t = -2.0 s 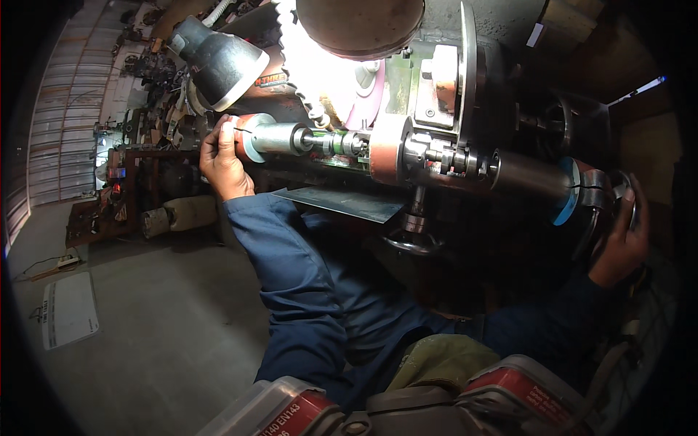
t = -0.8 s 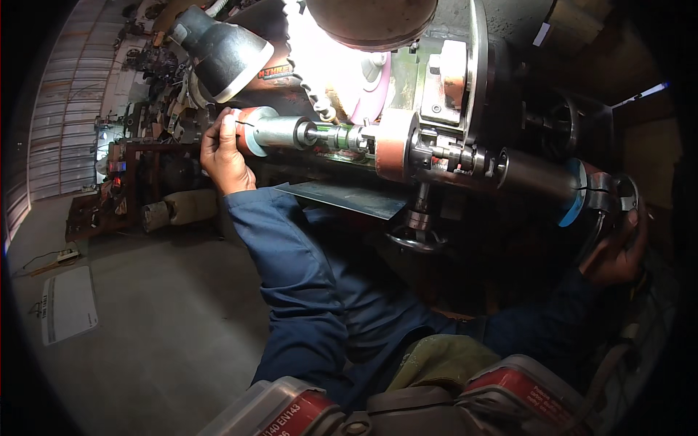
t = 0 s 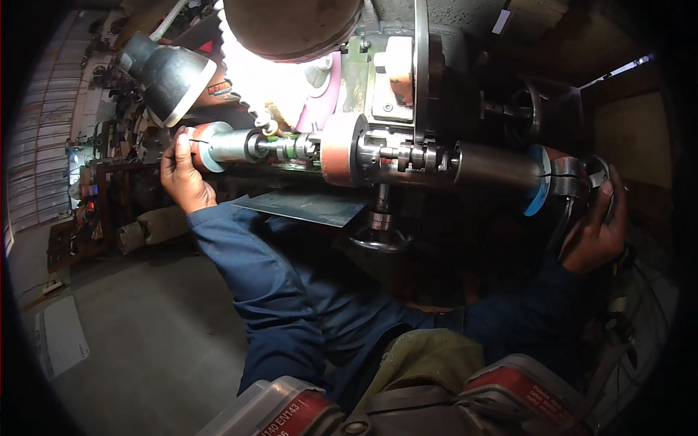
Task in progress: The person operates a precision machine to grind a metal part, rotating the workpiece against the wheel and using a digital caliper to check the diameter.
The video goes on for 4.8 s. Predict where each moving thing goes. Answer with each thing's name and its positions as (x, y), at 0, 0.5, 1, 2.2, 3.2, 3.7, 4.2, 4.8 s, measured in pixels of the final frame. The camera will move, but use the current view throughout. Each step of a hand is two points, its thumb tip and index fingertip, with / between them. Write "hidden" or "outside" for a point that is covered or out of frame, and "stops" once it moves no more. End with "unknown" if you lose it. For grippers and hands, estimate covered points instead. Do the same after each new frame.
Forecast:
metal camshaft with orange disc: (344, 149) (346, 149) (346, 144) (344, 145) (342, 148) (344, 149) (344, 149) (371, 141)
small chrome spindle handwheel: (595, 183) (598, 187) (598, 184) (600, 181) (601, 182) (596, 180) (599, 182) (601, 160)
left hand: (181, 137)/(182, 134) (177, 141)/(180, 136) (175, 145)/(179, 140) (177, 145)/(180, 139) (182, 140)/(182, 137) (184, 138)/(184, 135) (189, 134)/(186, 129) (194, 130)/(192, 128)
right hand: (607, 182)/(608, 168) (607, 199)/(609, 182) (607, 195)/(607, 179) (608, 185)/(607, 171) (611, 188)/(606, 174) (601, 158)/(598, 148) (608, 176)/(607, 160) (598, 147)/(592, 141)

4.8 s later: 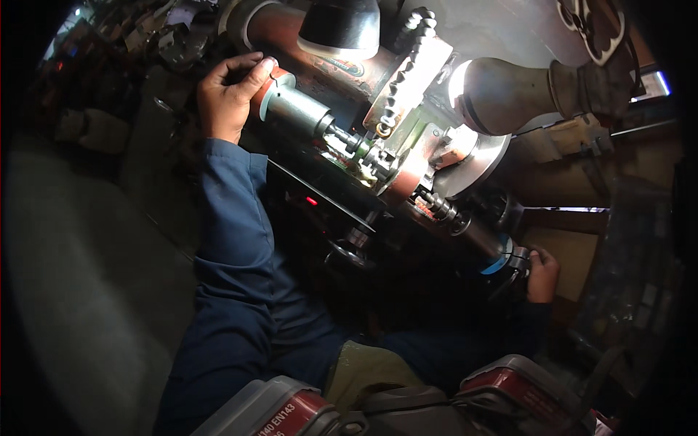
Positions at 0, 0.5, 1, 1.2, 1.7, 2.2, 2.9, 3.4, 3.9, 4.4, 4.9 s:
metal camshaft with orange disc: (407, 178) (408, 180) (411, 180) (416, 180) (421, 182) (415, 182) (421, 182) (425, 183) (421, 182) (410, 180) (405, 180)
small chrome spindle handwheel: (532, 261) (536, 266) (542, 266) (540, 264) (543, 262) (543, 265) (545, 265) (546, 264) (547, 265) (539, 268) (535, 269)
right hand: (534, 252)/(530, 247) (544, 263)/(544, 256) (544, 265)/(541, 258) (543, 257)/(539, 253) (539, 252)/(533, 248) (546, 265)/(545, 259) (545, 254)/(539, 251) (539, 251)/(535, 250) (546, 257)/(543, 253) (545, 277)/(545, 270) (534, 291)/(539, 279)

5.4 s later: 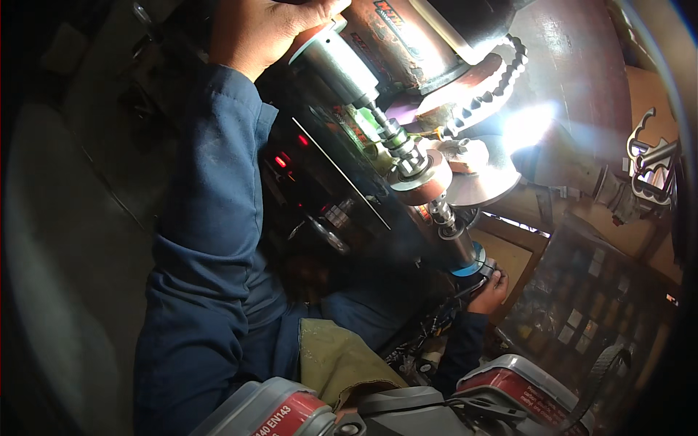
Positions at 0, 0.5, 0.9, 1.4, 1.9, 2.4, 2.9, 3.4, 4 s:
metal camshaft with orange disc: (422, 179) (423, 179) (421, 174) (392, 154) (389, 153) (418, 175) (411, 171) (420, 173) (411, 166)
segmented coolant hose with nozzle: (497, 93) (497, 93) (497, 93) (472, 101) stops
left hand: outside outside outside (440, 131)/(447, 91) (440, 113)/(449, 83) (317, 1)/outside (314, 3)/outside (304, 2)/outside (306, 2)/outside
right hand: (498, 271)/(494, 265) (490, 258)/(484, 256) (497, 278)/(497, 271) (481, 293)/(492, 293) (478, 290)/(490, 288) (496, 275)/(501, 268) (496, 263)/(495, 258) (489, 286)/(493, 281) (495, 260)/(494, 255)

